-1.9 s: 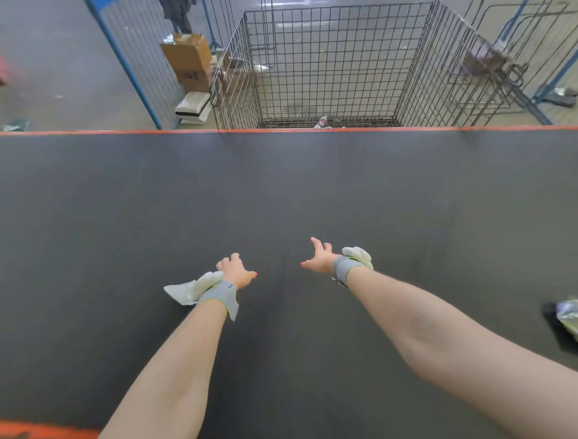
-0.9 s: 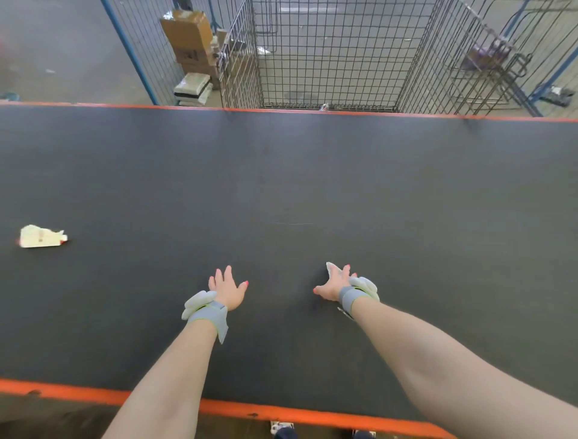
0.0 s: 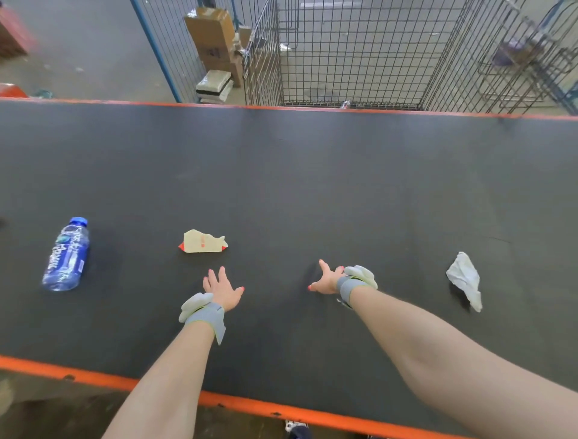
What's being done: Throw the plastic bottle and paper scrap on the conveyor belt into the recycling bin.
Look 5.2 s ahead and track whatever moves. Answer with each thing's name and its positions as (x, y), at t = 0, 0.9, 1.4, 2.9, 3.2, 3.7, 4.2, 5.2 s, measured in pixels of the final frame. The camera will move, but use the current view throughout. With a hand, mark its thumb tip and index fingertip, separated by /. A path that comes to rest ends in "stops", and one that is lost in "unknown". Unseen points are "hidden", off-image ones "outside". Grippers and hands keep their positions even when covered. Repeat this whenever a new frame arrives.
blue plastic bottle with blue cap: (68, 255) (192, 257) (299, 183) hidden hidden hidden hidden hidden
clear water bottle with blue label: hidden (17, 217) (17, 217) (17, 217) (327, 274) (354, 204) (359, 79) hidden
left hand: (239, 286)/(217, 267) (221, 284)/(187, 262) (302, 179)/(283, 186) (280, 253)/(260, 247) (282, 251)/(265, 244) (301, 202)/(287, 195) (307, 160)/(293, 156) (269, 248)/(250, 231)
right hand: (311, 286)/(325, 260) (293, 269)/(301, 238) (338, 220)/(349, 195) (326, 271)/(342, 247) (321, 269)/(351, 245) (349, 192)/(381, 184) (345, 94)/(367, 96) (339, 252)/(350, 235)

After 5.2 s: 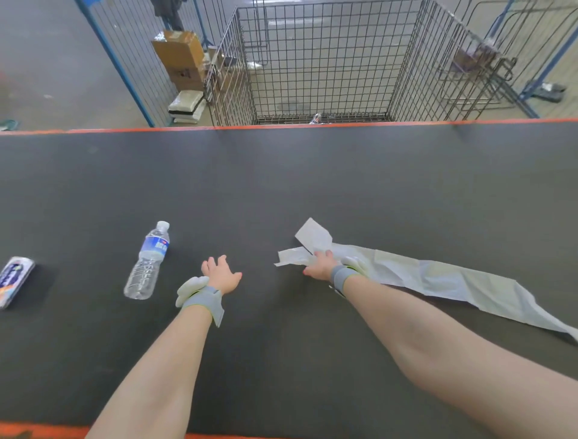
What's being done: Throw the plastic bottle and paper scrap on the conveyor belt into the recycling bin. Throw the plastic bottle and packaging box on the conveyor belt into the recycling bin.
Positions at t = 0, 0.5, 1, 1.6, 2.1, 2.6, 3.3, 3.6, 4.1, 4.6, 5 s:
clear water bottle with blue label: (149, 261) (232, 254) (272, 202) (298, 102) hidden hidden hidden hidden hidden hidden hidden
large square bottle with blue label: hidden hidden hidden hidden hidden (84, 298) (84, 298) (246, 317) (315, 248) (301, 106) (329, 102)
left hand: (237, 271)/(218, 255) (243, 287)/(215, 262) (285, 214)/(264, 210) (297, 154)/(274, 153) (304, 235)/(278, 232) (301, 261)/(279, 256) (259, 246)/(238, 237) (264, 280)/(233, 261) (311, 224)/(284, 236) (289, 112)/(284, 119) (261, 174)/(252, 189)
right hand: (308, 269)/(319, 250) (301, 276)/(308, 249) (319, 224)/(329, 205) (314, 156)/(325, 143) (325, 268)/(346, 252) (362, 282)/(370, 257) (319, 237)/(325, 217) (313, 260)/(317, 237) (352, 239)/(363, 219) (329, 112)/(340, 103) (308, 166)/(322, 152)

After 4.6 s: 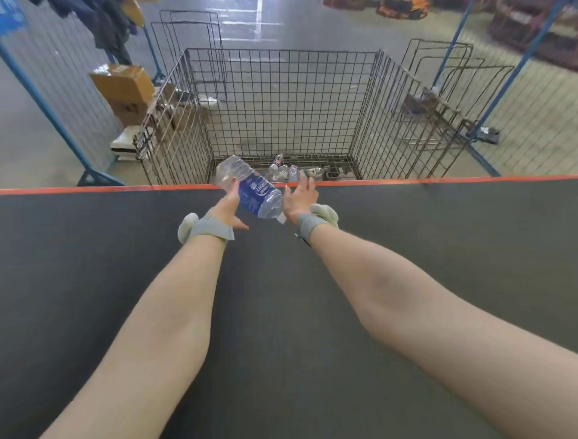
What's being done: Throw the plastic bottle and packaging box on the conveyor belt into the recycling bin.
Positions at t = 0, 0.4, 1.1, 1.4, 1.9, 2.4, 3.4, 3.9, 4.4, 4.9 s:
large square bottle with blue label: (252, 188) (289, 179) hidden hidden hidden hidden hidden hidden hidden hidden
clear water bottle with blue label: outside outside outside (344, 417) (279, 171) hidden hidden hidden hidden hidden
plastic bottle with red cap and label: hidden hidden hidden hidden outside outside (311, 393) (253, 175) hidden hidden
left hand: (237, 189)/(233, 194) (198, 281)/(187, 295) (263, 431)/(244, 430) (247, 388)/(230, 387) (217, 312)/(203, 316) (221, 377)/(198, 370) (326, 391)/(305, 389) (269, 208)/(253, 220) (242, 327)/(217, 329) outside/(169, 431)
right hand: (289, 188)/(304, 174) (265, 262)/(284, 238) outside/(371, 410) (330, 404)/(369, 376) (269, 170)/(296, 172) (268, 340)/(295, 313) (360, 337)/(372, 312) (298, 245)/(308, 228) (293, 327)/(305, 300) outside/(249, 437)

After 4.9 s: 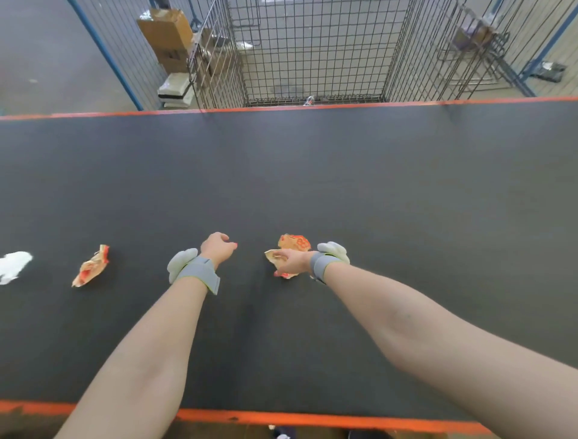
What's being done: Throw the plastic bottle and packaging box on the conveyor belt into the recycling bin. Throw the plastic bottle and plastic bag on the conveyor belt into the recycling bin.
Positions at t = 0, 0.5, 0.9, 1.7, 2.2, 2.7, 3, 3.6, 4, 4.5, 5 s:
clear plastic bottle with white cap: (194, 285) (274, 290) (303, 262) (310, 62) hidden hidden hidden hidden hidden hidden hidden
plastic bottle with purple label: hidden hidden hidden hidden (96, 247) (178, 249) (233, 232) (289, 73) hidden hidden hidden
left hand: (236, 245)/(228, 242) (234, 249)/(228, 250) (243, 237)/(241, 237) (271, 178)/(259, 176) (258, 242)/(237, 232) (206, 267)/(178, 241) (245, 247)/(222, 246) (304, 81)/(288, 99) (287, 139)/(267, 153) (258, 226)/(242, 233) (229, 284)/(196, 264)
right hand: (277, 272)/(278, 253) (267, 279)/(299, 256) (311, 256)/(322, 238) (298, 135)/(309, 134) (318, 211)/(328, 211) (291, 238)/(306, 219) (294, 225)/(310, 206) (317, 107)/(333, 109) (307, 138)/(324, 137) (290, 246)/(315, 220) (306, 273)/(323, 249)

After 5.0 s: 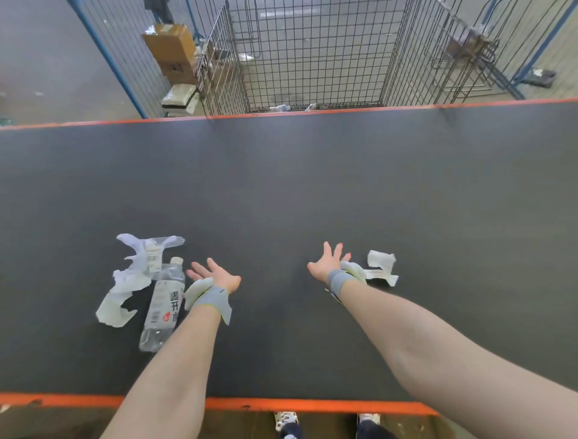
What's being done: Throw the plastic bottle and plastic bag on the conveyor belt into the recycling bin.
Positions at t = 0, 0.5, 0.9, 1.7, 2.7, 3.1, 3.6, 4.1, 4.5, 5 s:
plastic bottle with white label: (163, 306) (244, 273) (240, 216) (296, 89) hidden hidden hidden hidden hidden hidden
clear bottle with green cap: hidden (74, 246) (74, 246) (74, 246) (397, 266) (370, 240) (319, 227) (301, 104) (296, 64) hidden
left hand: (238, 276)/(206, 258) (254, 265)/(234, 243) (245, 212)/(226, 199) (284, 74)/(278, 92) (320, 208)/(306, 215) (279, 249)/(253, 224) (283, 240)/(275, 228) (267, 154)/(252, 155) (271, 165)/(255, 161) (233, 246)/(214, 226)
right hand: (312, 266)/(327, 243) (301, 268)/(309, 241) (265, 283)/(265, 251) (315, 145)/(327, 126) (375, 270)/(399, 255) (350, 246)/(373, 224) (308, 232)/(328, 208) (296, 89)/(324, 99) (285, 145)/(305, 143) (262, 251)/(271, 218)

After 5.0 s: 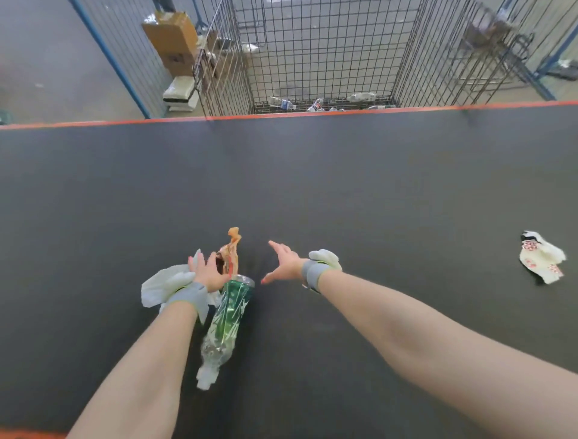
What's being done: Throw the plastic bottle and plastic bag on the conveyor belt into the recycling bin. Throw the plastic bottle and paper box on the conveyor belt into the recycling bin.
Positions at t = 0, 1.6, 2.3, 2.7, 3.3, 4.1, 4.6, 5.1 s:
ribbed bottle with red and white label: hidden hidden (77, 328) (77, 328) (251, 279) (286, 61) (286, 61) hidden
left hand: (230, 272)/(211, 248) (262, 187)/(249, 178) (250, 281)/(236, 270) (232, 300)/(215, 272) (257, 268)/(225, 251) (291, 138)/(279, 155) (270, 215)/(249, 217) (215, 272)/(205, 260)
right hand: (262, 282)/(272, 241) (302, 143)/(321, 141) (272, 314)/(280, 278) (329, 292)/(328, 265) (320, 260)/(320, 233) (316, 139)/(329, 124) (310, 208)/(324, 188) (275, 276)/(297, 256)

